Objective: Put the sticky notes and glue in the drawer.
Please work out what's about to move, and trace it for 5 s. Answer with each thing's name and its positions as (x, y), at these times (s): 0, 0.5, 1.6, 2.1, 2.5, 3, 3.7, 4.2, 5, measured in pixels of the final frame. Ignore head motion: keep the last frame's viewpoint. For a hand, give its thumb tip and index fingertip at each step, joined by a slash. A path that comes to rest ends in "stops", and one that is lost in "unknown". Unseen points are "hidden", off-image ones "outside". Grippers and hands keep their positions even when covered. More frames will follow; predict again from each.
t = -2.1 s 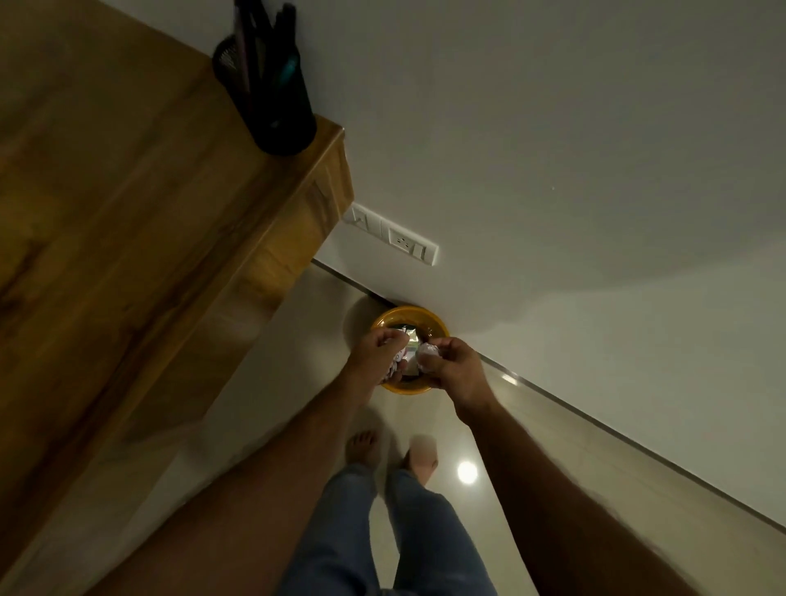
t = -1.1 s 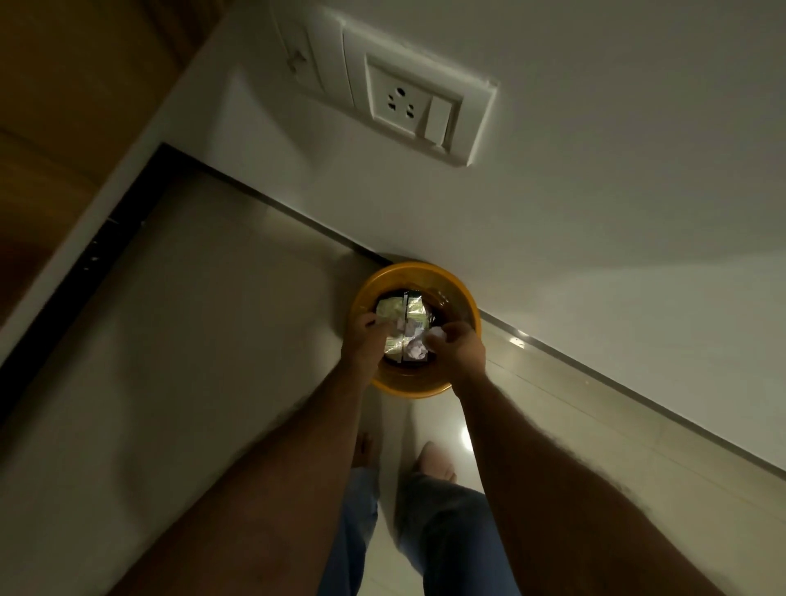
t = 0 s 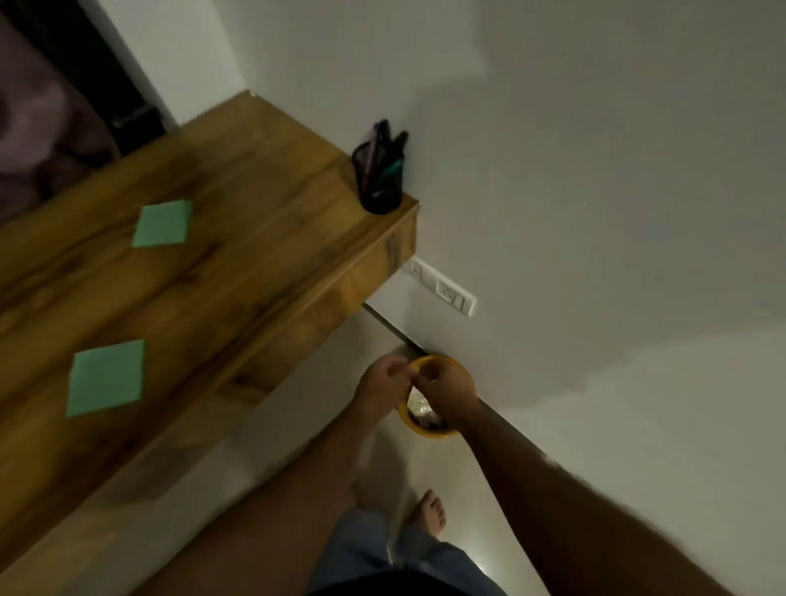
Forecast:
green sticky note pad: (106, 377) (106, 377) (107, 378) (103, 334) (121, 261) (171, 221) (125, 239) outside outside
left hand: (413, 371)/(408, 367) (221, 410)/(216, 390) (48, 392)/(50, 382) (53, 339)/(50, 334) (75, 261)/(68, 255) (135, 220)/(129, 212) (81, 238)/(71, 231) outside unknown
right hand: (411, 375)/(419, 377) (252, 405)/(261, 395) (97, 360)/(119, 356) (99, 306)/(120, 302) (130, 253)/(142, 248) (174, 218)/(187, 220) (132, 234)/(141, 231) outside outside

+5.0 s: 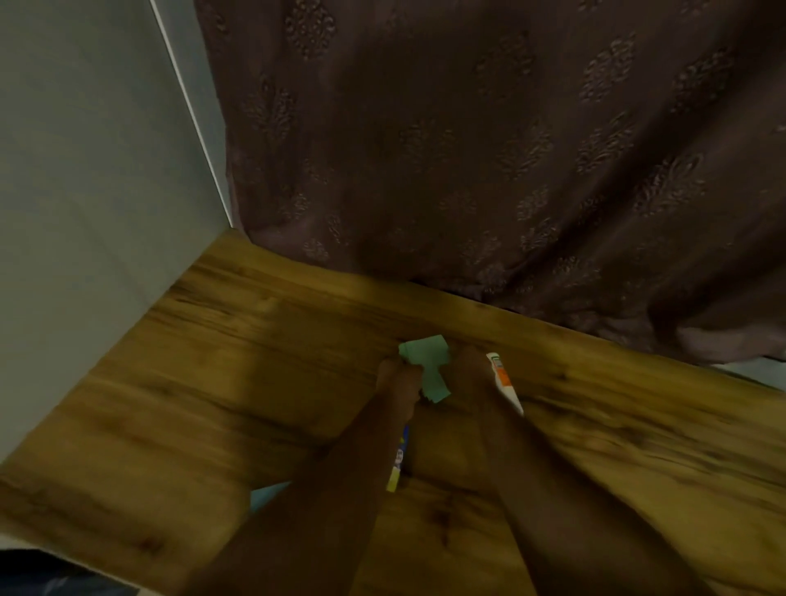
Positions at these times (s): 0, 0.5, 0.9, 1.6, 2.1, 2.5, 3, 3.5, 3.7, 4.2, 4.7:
green sticky note pad: (427, 364) (425, 363) (340, 415) (301, 508) (298, 511) (286, 500) (290, 503) (279, 511) (290, 520) (387, 553) (396, 566)
right hand: (445, 369)/(443, 354) (433, 371)/(438, 352) (364, 420)/(369, 399) (321, 517)/(323, 493) (313, 524)/(326, 489) (295, 521)/(314, 483) (293, 538)/(315, 489) (285, 544)/(305, 510) (296, 553)/(315, 527) (401, 585)/(417, 589) (406, 594)/(432, 573)

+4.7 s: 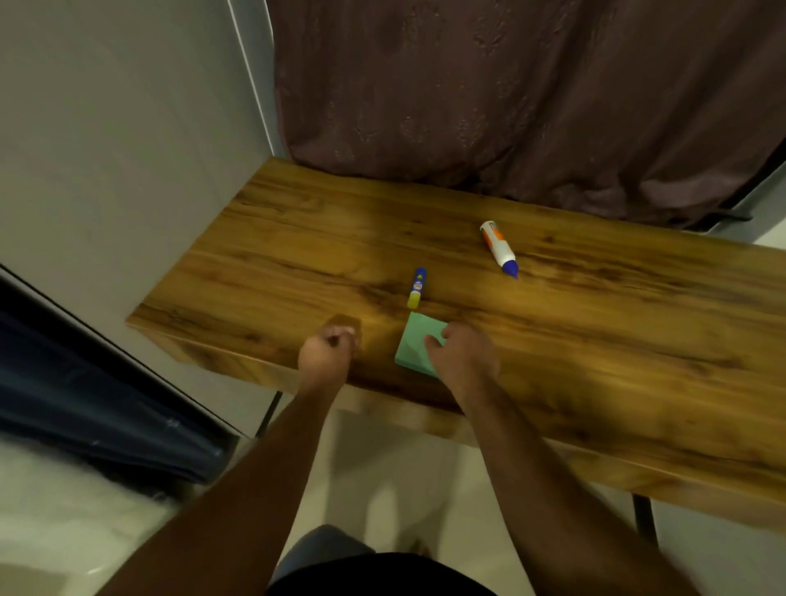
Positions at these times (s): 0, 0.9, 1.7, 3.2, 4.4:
green sticky note pad: (421, 344) (431, 344) (431, 344) (431, 344) (436, 351)
wooden drawer: (354, 404) (354, 404) (329, 429) (270, 494) (260, 461)
left hand: (348, 331)/(355, 341) (242, 383)/(289, 402) (239, 413)/(274, 426) (274, 540)/(302, 518) (408, 340)/(407, 331)
right hand: (427, 333)/(446, 332) (411, 424)/(384, 429) (399, 464)/(375, 464) (305, 556)/(305, 539) (446, 351)/(458, 350)

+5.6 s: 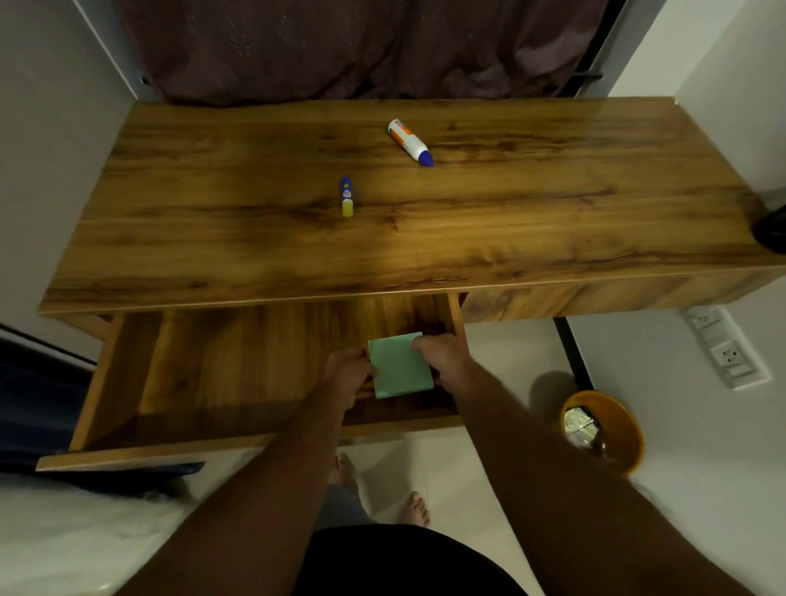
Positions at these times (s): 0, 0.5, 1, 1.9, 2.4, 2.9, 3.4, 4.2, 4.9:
green sticky note pad: (400, 365) (411, 390) (429, 390) stops
blue and yellow glue stick: (346, 198) (346, 198) (346, 198) (346, 198) (346, 195) (348, 199) (356, 213) (375, 282) (375, 342)
white glue bottle with blue cap: (410, 143) (410, 143) (410, 143) (410, 143) (406, 136) (409, 150) (409, 178) (427, 296) (416, 342)
left hand: (377, 372)/(375, 355) (387, 384)/(395, 377) (398, 388)/(403, 388) (341, 209)/(344, 211) (349, 181)/(338, 184) (358, 190)/(341, 184) (362, 196)/(353, 197) (375, 268)/(378, 261) (368, 324)/(364, 331)
right hand: (410, 343)/(417, 346) (418, 351)/(417, 361) (432, 299)/(434, 329) (378, 229)/(386, 236) (400, 159)/(413, 148) (407, 158)/(425, 148) (408, 192)/(417, 190) (425, 260)/(423, 270) (412, 305)/(419, 322)

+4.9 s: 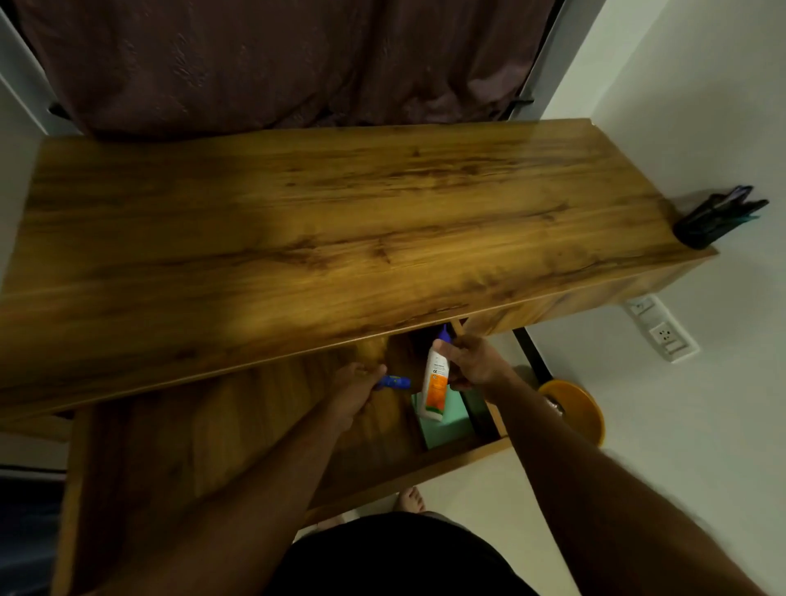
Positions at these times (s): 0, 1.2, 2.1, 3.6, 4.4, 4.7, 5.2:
blue and yellow glue stick: (388, 382) (391, 375) (392, 376) (408, 370) stops
white glue bottle with blue cap: (436, 377) (421, 357) (432, 344) stops
left hand: (383, 367)/(378, 373) (391, 359)/(384, 353) (388, 360)/(383, 351) (404, 373)/(401, 370) (492, 411)/(487, 389) (529, 484)/(529, 460) outside
right hand: (433, 342)/(439, 358) (421, 339)/(417, 345) (428, 360)/(428, 363) (415, 381)/(420, 378) (495, 412)/(504, 393) (545, 496)/(561, 474) outside

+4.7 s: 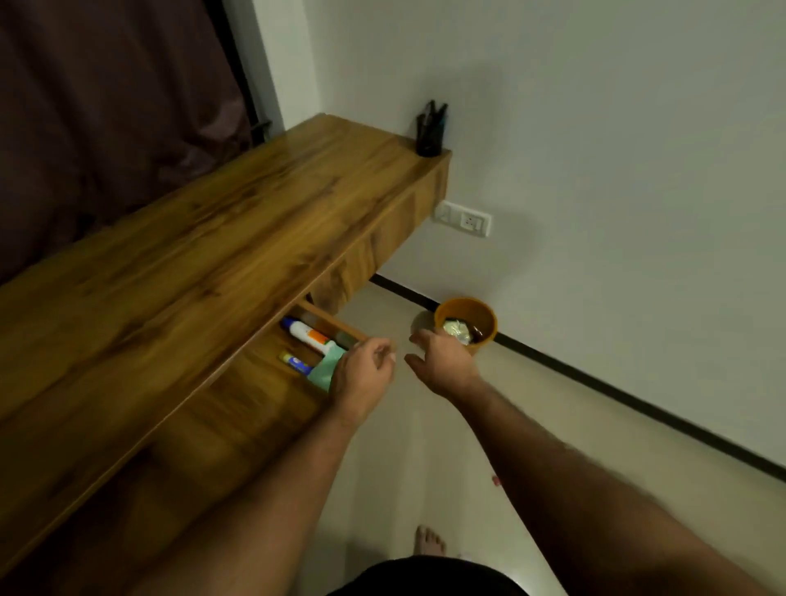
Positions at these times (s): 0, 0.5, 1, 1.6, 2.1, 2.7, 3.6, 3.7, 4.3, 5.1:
small round blue object: hidden (464, 564) (464, 564) (464, 564) (464, 564) (464, 564) hidden hidden (477, 494) (516, 466)
small red dotted clip: (496, 480) (496, 480) (496, 480) (496, 480) (496, 480) (496, 480) (496, 480) (496, 480) (494, 482) (547, 462)
left hand: (392, 355)/(387, 343) (429, 511)/(426, 488) (492, 592)/(481, 559) outside (533, 586)/(521, 566) (496, 540)/(489, 530) (477, 563)/(464, 545) (471, 565)/(462, 554) (479, 495)/(475, 489) (517, 475)/(511, 458)
right hand: (406, 355)/(412, 336) (493, 543)/(506, 522) outside outside (582, 591)/(581, 571) (524, 536)/(523, 527) (503, 503)/(500, 490) (502, 500)/(498, 485) (501, 484)/(496, 476) (547, 471)/(550, 463)

